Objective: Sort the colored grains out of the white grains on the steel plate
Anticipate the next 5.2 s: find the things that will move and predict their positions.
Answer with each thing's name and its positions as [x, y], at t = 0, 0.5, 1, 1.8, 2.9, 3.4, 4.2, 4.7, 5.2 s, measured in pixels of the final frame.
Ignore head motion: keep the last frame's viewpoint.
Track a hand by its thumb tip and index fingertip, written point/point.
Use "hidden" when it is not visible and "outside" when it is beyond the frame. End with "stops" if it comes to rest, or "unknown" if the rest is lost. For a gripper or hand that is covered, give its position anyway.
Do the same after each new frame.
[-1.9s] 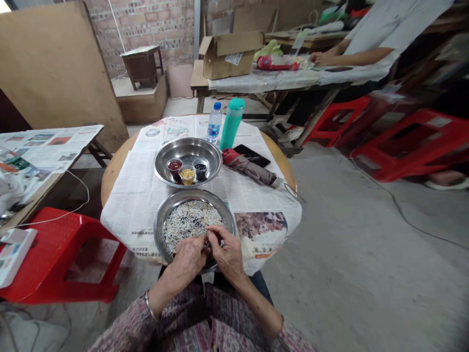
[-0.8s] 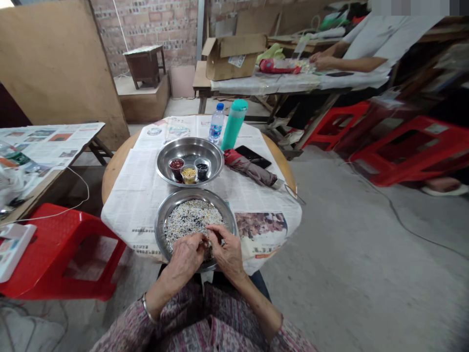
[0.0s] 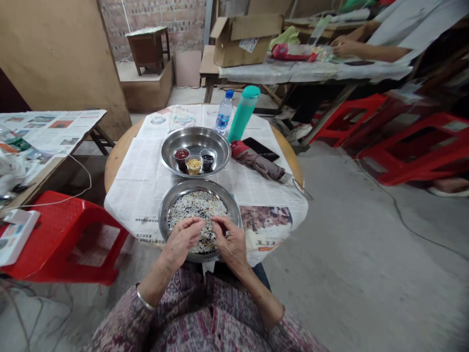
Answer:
left hand: [208, 222]/[203, 227] [209, 221]/[205, 227] [211, 224]/[208, 228] [212, 225]/[210, 228] [207, 221]/[204, 226] [207, 223]/[205, 227] [209, 229]/[207, 232] [199, 221]/[197, 225] [197, 222]/[197, 223]
right hand: [213, 222]/[209, 221] [214, 222]/[208, 221] [213, 222]/[207, 221] [213, 223]/[207, 221] [205, 230]/[199, 231] [204, 233]/[198, 232] [204, 237]/[196, 235] [205, 236]/[200, 238] [212, 228]/[206, 228]

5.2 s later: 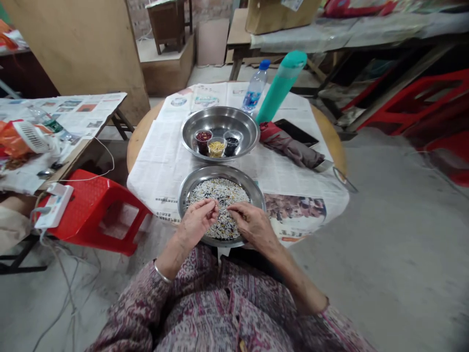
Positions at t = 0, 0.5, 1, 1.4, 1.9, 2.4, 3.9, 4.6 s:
small bunch of yellow grains: hidden hidden hidden hidden [211, 167] [215, 155] [220, 148] hidden
left hand: [218, 203]/[218, 204] [214, 201]/[214, 200] [210, 201]/[212, 198] [211, 204]/[216, 202] [204, 155]/[218, 154] [220, 153]/[224, 146] [213, 161]/[217, 144] [221, 143]/[235, 134]
right hand: [231, 211]/[225, 211] [236, 204]/[228, 202] [226, 199]/[224, 201] [231, 201]/[229, 206] [236, 186]/[234, 190] [236, 181]/[234, 188] [235, 184]/[234, 190] [235, 184]/[233, 191]

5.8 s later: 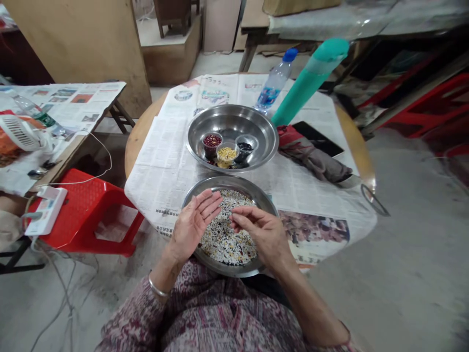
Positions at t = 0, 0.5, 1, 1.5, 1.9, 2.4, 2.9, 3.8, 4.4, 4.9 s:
left hand: [197, 195]/[212, 191] [211, 203]/[223, 198] [222, 221]/[228, 208] [240, 247]/[249, 239] [207, 236]/[218, 232] [205, 242]/[213, 239] [203, 241]/[213, 238] [205, 244]/[215, 241] [205, 248]/[213, 249] [204, 245]/[211, 248]
right hand: [232, 215]/[231, 213] [226, 217]/[219, 217] [226, 226]/[220, 231] [238, 242]/[228, 240] [243, 225]/[236, 223] [210, 243]/[206, 241] [226, 260]/[229, 268] [228, 217]/[226, 220] [203, 221]/[200, 224] [213, 220]/[210, 222]

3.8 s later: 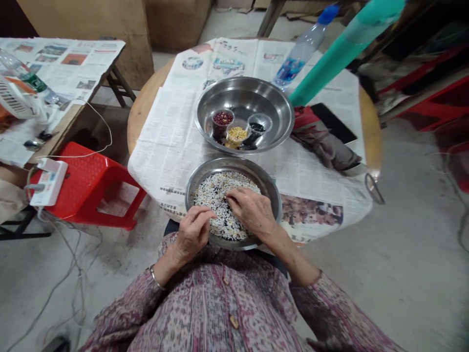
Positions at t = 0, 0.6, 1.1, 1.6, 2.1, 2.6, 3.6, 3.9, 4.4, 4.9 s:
left hand: [208, 220]/[218, 218] [208, 223]/[216, 225] [207, 221]/[214, 224] [217, 201]/[222, 196] [197, 194]/[199, 191] [204, 201]/[207, 201] [222, 200]/[231, 200] [219, 207]/[225, 201] [220, 214]/[233, 206] [212, 206]/[228, 200]
right hand: [231, 197]/[228, 200] [206, 200]/[202, 202] [216, 199]/[212, 201] [225, 206]/[218, 207] [227, 213]/[222, 211] [210, 220]/[206, 221] [237, 207]/[227, 201] [246, 204]/[238, 199] [242, 215]/[234, 211] [255, 220]/[253, 219]

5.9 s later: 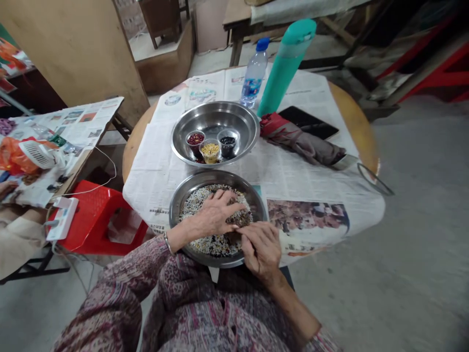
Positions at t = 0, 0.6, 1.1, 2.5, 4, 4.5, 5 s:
left hand: [237, 227]/[247, 213] [214, 250]/[217, 250] [208, 202]/[214, 194] [225, 227]/[233, 225] [187, 214]/[196, 215] [182, 217]/[197, 213] [185, 223]/[191, 225]
right hand: [244, 238]/[234, 233] [245, 238]/[234, 235] [245, 237]/[235, 236] [245, 238]/[237, 237] [235, 233]/[230, 232] [203, 222]/[198, 216] [218, 212]/[215, 205]

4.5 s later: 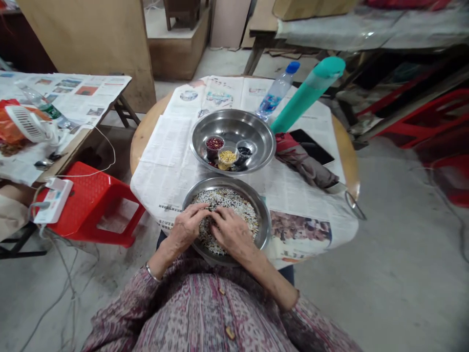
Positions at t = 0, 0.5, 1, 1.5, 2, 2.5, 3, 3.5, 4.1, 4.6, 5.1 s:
left hand: [198, 216]/[212, 214] [201, 222]/[207, 225] [207, 224]/[213, 227] [206, 224]/[213, 227] [207, 224]/[213, 227] [206, 224]/[213, 227] [206, 224]/[213, 227] [205, 224]/[212, 227] [206, 226]/[212, 227] [205, 226]/[212, 228] [197, 191]/[200, 187]
right hand: [214, 223]/[210, 216] [229, 215]/[227, 208] [221, 232]/[211, 229] [254, 205]/[248, 202] [250, 209]/[248, 211] [240, 210]/[234, 208] [244, 209]/[239, 209] [235, 192]/[234, 193] [221, 139]/[216, 139] [236, 195]/[231, 193] [204, 211]/[203, 198]

